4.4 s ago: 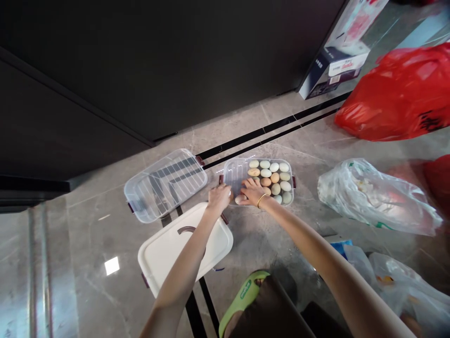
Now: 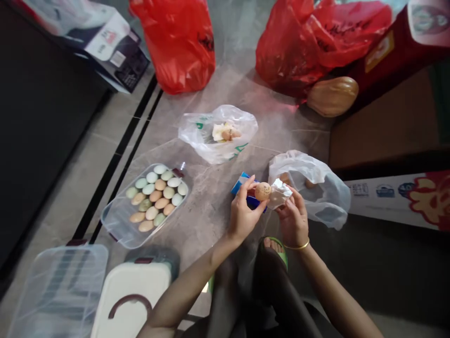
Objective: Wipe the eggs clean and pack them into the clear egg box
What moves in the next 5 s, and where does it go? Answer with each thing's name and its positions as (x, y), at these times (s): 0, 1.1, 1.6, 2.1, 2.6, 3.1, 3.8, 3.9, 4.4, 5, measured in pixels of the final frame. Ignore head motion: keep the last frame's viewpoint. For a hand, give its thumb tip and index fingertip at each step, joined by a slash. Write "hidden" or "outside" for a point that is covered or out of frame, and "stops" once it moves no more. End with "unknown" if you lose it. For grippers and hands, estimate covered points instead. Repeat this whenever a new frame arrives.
speckled brown egg: (262, 192) hidden (226, 134) stops
crumpled white tissue: (279, 192) (283, 192) (343, 216) (347, 218) (304, 195) (289, 195) (276, 197) (273, 195) (262, 199) (263, 209)
brown egg: hidden hidden hidden (316, 186) (292, 193) (281, 196) (286, 197) (286, 196) (270, 195) (278, 207)
right hand: (286, 200)/(286, 189) (295, 191)/(294, 191) (361, 224)/(359, 219) (364, 229)/(365, 228) (312, 197)/(305, 188) (290, 194)/(279, 184) (289, 189)/(271, 188) (288, 188)/(271, 189) (280, 194)/(276, 189) (272, 215)/(278, 197)

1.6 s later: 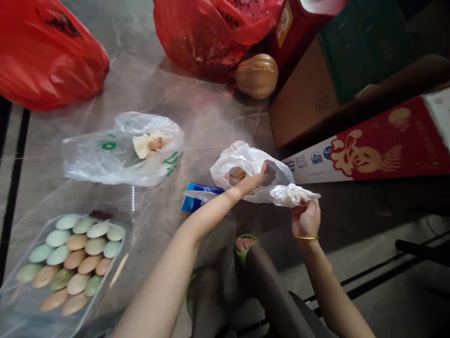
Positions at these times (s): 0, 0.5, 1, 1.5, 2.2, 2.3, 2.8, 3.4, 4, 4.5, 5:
crumpled white tissue: (292, 195) (294, 196) (246, 194) (230, 201) (215, 210) (212, 209) (207, 214) (195, 237) (186, 221) (188, 214) (228, 159)
brown egg: hidden (265, 174) (233, 197) (220, 207) (227, 204) (228, 203) (213, 207) (213, 225) (210, 222) (217, 217) (255, 173)
right hand: (305, 198)/(304, 193) (308, 203)/(310, 199) (252, 194)/(247, 185) (229, 200)/(219, 192) (228, 194)/(211, 200) (227, 193)/(211, 200) (224, 201)/(223, 194) (215, 232)/(214, 212) (210, 231)/(211, 211) (216, 229)/(220, 205) (253, 178)/(258, 171)

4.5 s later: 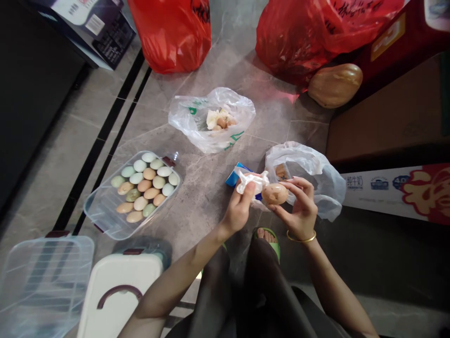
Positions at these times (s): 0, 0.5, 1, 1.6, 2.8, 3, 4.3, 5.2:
crumpled white tissue: (252, 181) (281, 153) hidden hidden (231, 181) (233, 181) (257, 179) (247, 181)
brown egg: (275, 193) (296, 176) hidden hidden hidden hidden hidden hidden
pale green egg: hidden hidden hidden (282, 158) (239, 196) (241, 192) (245, 186) (244, 181)
white plastic bag: (307, 177) (303, 170) (302, 165) (297, 166) (301, 176) stops
left hand: (248, 183)/(258, 177) (287, 165)/(293, 166) (297, 144)/(296, 132) (283, 155)/(285, 149) (228, 180)/(242, 168) unknown
right hand: (271, 203)/(281, 185) (293, 180)/(299, 175) (282, 160)/(287, 155) (277, 162)/(284, 156) (233, 212)/(241, 187) (236, 205)/(245, 184) (251, 177)/(245, 172) (251, 168)/(238, 174)

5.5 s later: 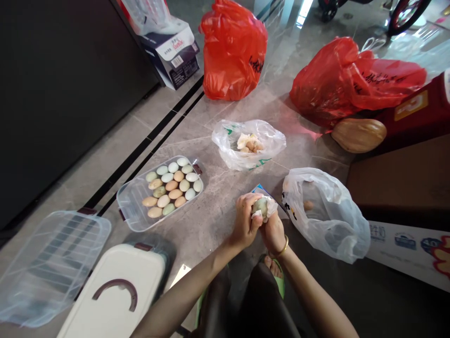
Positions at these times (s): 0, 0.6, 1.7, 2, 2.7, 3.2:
crumpled white tissue: (268, 207) (279, 209) (275, 203) (271, 198) (267, 200) hidden
pale green egg: (260, 207) (266, 207) (266, 204) (263, 202) (270, 209) (268, 208)
left hand: (261, 219)/(263, 199) (263, 214)/(268, 196) (269, 215)/(267, 196) (263, 209)/(262, 193) (274, 222)/(268, 200) (271, 220)/(277, 200)
right hand: (267, 206)/(259, 205) (276, 204)/(261, 201) (280, 200)/(271, 204) (270, 206)/(269, 193) (275, 197)/(259, 202) unknown

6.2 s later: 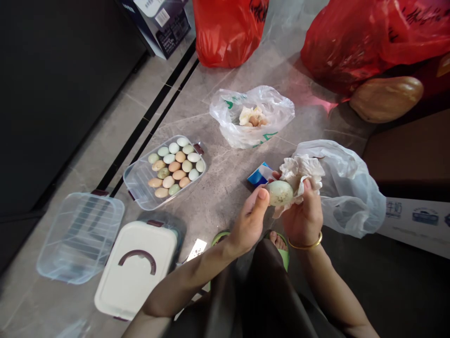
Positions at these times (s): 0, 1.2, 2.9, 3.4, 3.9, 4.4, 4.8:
crumpled white tissue: (301, 174) (280, 195) (274, 210) (255, 181) (261, 180) (252, 184) (253, 178)
pale green egg: (279, 193) (269, 195) (274, 196) (262, 186) (267, 185) (261, 187) (261, 189)
left hand: (260, 188)/(282, 185) (259, 179)/(283, 184) unknown
right hand: (304, 180)/(294, 171) (284, 195)/(275, 178) (287, 178)/(264, 187) (257, 196)/(266, 179) (265, 191)/(265, 177) (264, 194)/(265, 182) (258, 200)/(281, 179)

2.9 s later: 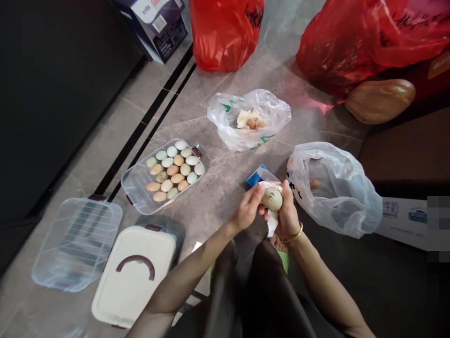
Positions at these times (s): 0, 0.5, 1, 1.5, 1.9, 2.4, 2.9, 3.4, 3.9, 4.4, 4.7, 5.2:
speckled brown egg: (252, 123) (252, 123) (252, 123) (252, 123) (252, 123) (252, 123) (252, 123) (252, 123) (247, 128) (240, 125) (233, 121) (233, 119)
crumpled white tissue: (273, 212) (253, 184) (259, 183) (250, 187) (251, 181) (236, 174) hidden hidden hidden (224, 135) stops
pale green egg: (272, 198) (260, 188) (265, 187) (259, 190) (259, 192) (264, 167) (255, 133) hidden hidden hidden hidden hidden
right hand: (284, 180)/(262, 190) (256, 198)/(264, 182) (263, 194)/(263, 180) (263, 197)/(263, 185) (256, 202)/(278, 182) (260, 172)/(269, 158) (255, 137)/(254, 132) (252, 128)/(248, 127) (246, 130)/(248, 128) unknown

